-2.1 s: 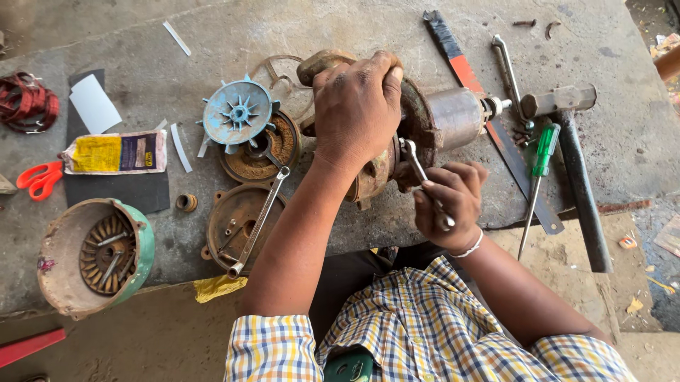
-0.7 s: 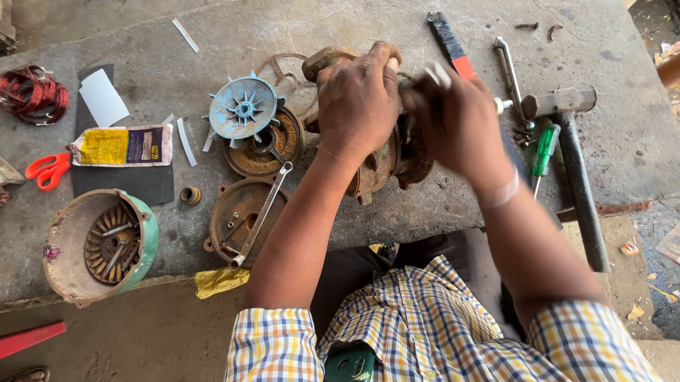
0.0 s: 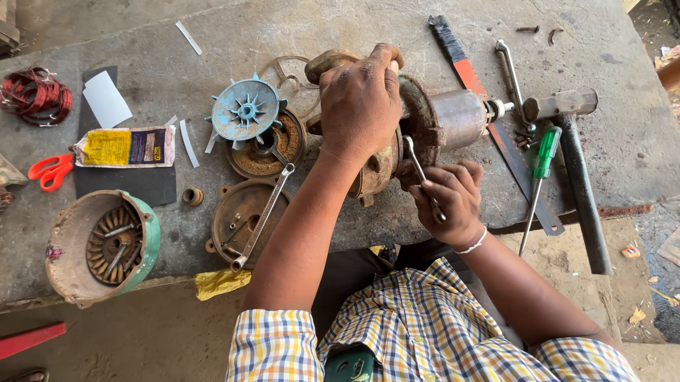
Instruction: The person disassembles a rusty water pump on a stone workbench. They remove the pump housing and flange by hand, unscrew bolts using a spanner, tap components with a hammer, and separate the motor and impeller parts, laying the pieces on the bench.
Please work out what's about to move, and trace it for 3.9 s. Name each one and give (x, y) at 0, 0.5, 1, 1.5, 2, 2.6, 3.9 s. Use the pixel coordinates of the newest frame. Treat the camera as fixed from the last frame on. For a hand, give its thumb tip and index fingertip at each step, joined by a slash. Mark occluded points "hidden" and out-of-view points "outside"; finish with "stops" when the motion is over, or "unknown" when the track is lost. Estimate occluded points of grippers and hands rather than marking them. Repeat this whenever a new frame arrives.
silver open-ended spanner: (424, 179) (448, 77) (422, 178) (454, 84) (510, 197) (519, 196) (539, 194)
left hand: (392, 63)/(396, 61) (390, 62)/(394, 57) (394, 60)/(396, 63) (399, 62)/(400, 60) (422, 139)/(407, 121) (423, 139)/(406, 118) (419, 137)/(402, 115)
right hand: (412, 183)/(430, 182) (453, 72)/(467, 60) (402, 188)/(428, 182) (467, 73)/(478, 57) (534, 198)/(527, 191) (545, 202)/(537, 191) (566, 204)/(557, 190)

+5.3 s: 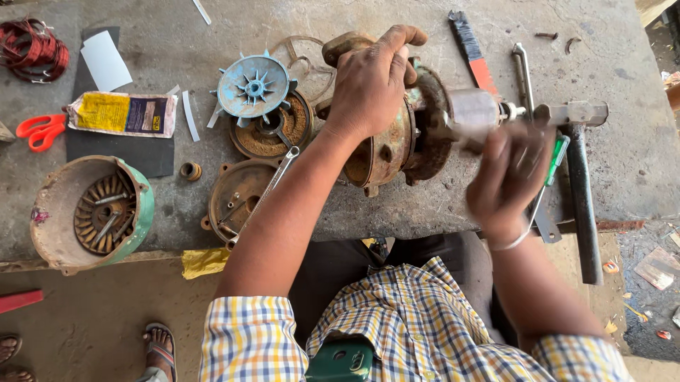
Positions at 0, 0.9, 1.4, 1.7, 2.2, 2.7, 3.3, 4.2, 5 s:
silver open-ended spanner: (497, 143) (434, 83) (444, 177) (430, 173) (424, 86) (430, 172) (468, 89) (467, 76) (424, 96)
left hand: (405, 46)/(422, 36) (397, 49)/(416, 42) (396, 49)/(414, 45) (397, 47)/(414, 44) (395, 46)/(412, 42) stops
right hand: (495, 137)/(509, 128) (423, 91)/(432, 90) (448, 178)/(461, 174) (424, 177)/(439, 177) (422, 57)/(428, 69) (430, 178)/(445, 179) (473, 78)/(481, 78) (456, 68)/(469, 61) (423, 88)/(437, 70)

